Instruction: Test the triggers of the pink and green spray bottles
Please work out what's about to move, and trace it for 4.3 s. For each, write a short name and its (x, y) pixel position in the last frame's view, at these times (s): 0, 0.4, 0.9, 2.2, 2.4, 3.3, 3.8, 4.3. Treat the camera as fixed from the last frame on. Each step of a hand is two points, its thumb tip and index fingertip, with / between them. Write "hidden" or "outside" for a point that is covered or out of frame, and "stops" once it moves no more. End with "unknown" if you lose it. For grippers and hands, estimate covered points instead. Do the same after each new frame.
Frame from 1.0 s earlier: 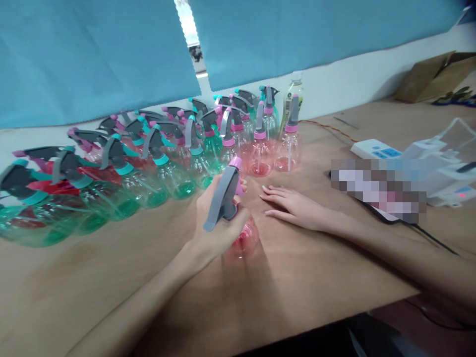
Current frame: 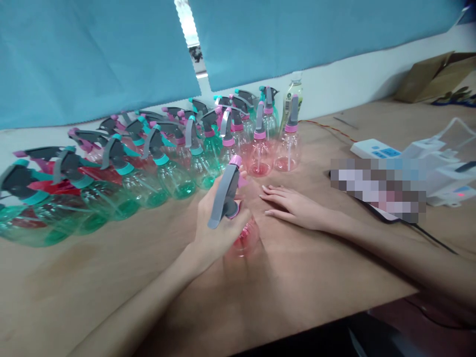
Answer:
left hand: (242, 206)/(248, 188) (243, 207)/(243, 188) (242, 204)/(244, 188) (242, 206)/(246, 185) (242, 207)/(247, 186) (246, 207)/(248, 174) (244, 206)/(247, 191) (243, 207)/(246, 197)

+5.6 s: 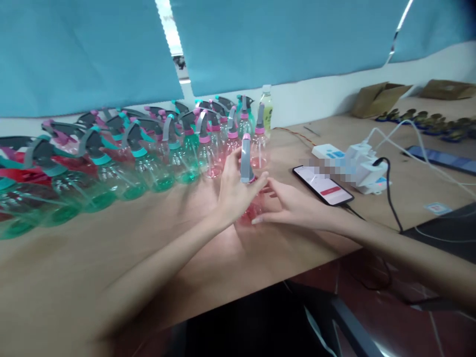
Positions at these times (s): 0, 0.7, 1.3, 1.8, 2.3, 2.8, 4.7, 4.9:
pink spray bottle with grey head: (249, 193) (294, 137) (281, 141) (281, 146) stops
green spray bottle with grey head: (10, 222) (10, 222) (10, 222) (10, 222) (10, 222) (10, 222) (79, 234) (132, 221)
left hand: (263, 175)/(251, 153) (265, 178)/(253, 158) (250, 183)/(247, 168) (246, 183)/(244, 170) (199, 212)/(201, 200) (44, 259)/(42, 250) (98, 245)/(77, 234) (141, 238)/(111, 222)
right hand: (254, 221)/(246, 182) (284, 153)/(288, 133) (274, 149)/(280, 133) (276, 155)/(288, 128) (203, 201)/(198, 186) (75, 257)/(75, 252) outside/(45, 202) (58, 229)/(95, 191)

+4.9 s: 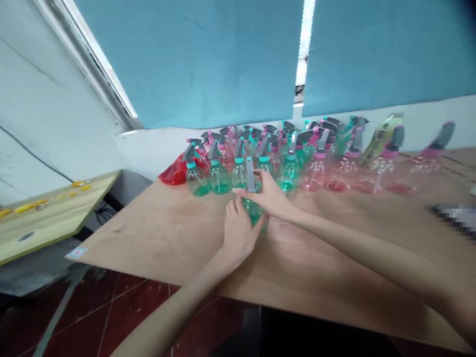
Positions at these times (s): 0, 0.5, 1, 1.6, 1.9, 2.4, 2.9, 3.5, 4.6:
green spray bottle with grey head: (254, 200) (343, 206) (353, 197) (353, 195) (350, 196) (350, 196) (350, 196) (350, 197) (354, 193)
left hand: (266, 214)/(244, 196) (341, 228)/(326, 196) (300, 211)/(297, 200) stops
right hand: (236, 190)/(246, 171) (333, 181)/(324, 168) (342, 184)/(329, 176) (341, 183)/(335, 180) (337, 185)/(322, 172) (336, 185)/(322, 172) (338, 185)/(322, 172) (338, 187)/(321, 173) (344, 184)/(339, 180)

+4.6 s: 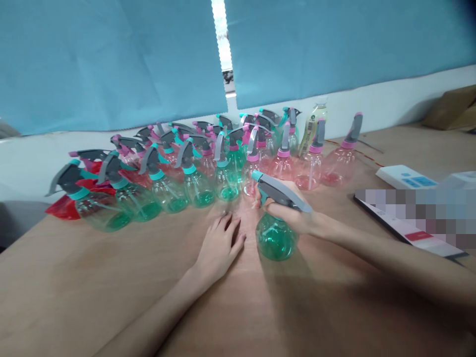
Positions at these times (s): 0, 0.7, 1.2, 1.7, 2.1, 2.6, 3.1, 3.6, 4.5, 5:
right hand: (269, 209)/(263, 208) (260, 206)/(246, 194) (263, 212)/(246, 196) (264, 213)/(245, 196) (266, 214)/(249, 200) (267, 213)/(253, 201) (267, 211)/(263, 204) (270, 212)/(255, 200) (269, 214)/(251, 195) (270, 214)/(256, 200)

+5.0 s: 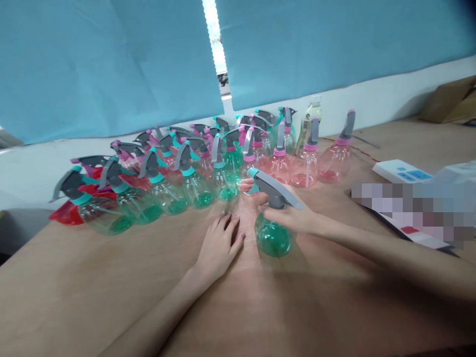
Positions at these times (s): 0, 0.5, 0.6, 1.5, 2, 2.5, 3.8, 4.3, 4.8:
green spray bottle with grey head: (274, 223) (274, 223) (274, 223) (276, 223) (274, 223) (275, 223) (64, 297) (56, 248) (73, 232)
green spray bottle with grey head: (99, 211) (99, 211) (99, 211) (99, 211) (99, 211) (99, 211) (99, 211) (99, 211) (103, 222)
right hand: (267, 213)/(252, 199) (265, 212)/(252, 199) (265, 211)/(252, 199) (267, 210)/(255, 200) (266, 211)/(245, 191) (266, 212)/(244, 188) (41, 320)/(59, 250) (71, 238)/(94, 213) (66, 232)/(99, 209)

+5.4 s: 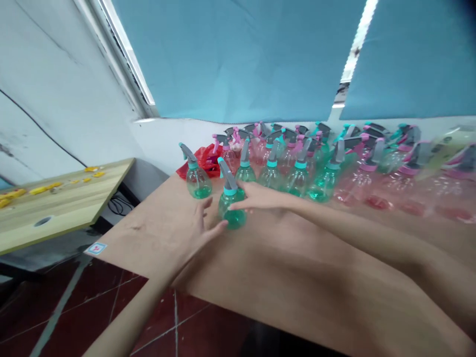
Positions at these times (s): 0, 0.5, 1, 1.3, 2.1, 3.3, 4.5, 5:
green spray bottle with grey head: (232, 203) (334, 240) (390, 236) (385, 233) (403, 227) (396, 227) (401, 222) (403, 222)
left hand: (225, 221)/(212, 199) (335, 268)/(316, 220) (405, 272)/(373, 215) (384, 271)/(357, 217) (363, 267)/(345, 225) (364, 262)/(346, 225) (346, 244)/(333, 220) (344, 243)/(332, 220)
right hand: (229, 210)/(224, 192) (347, 248)/(328, 215) (390, 212)/(377, 197) (394, 214)/(376, 195) (396, 211)/(394, 205) (387, 212)/(372, 196) (396, 207)/(412, 208) (395, 206)/(391, 199)

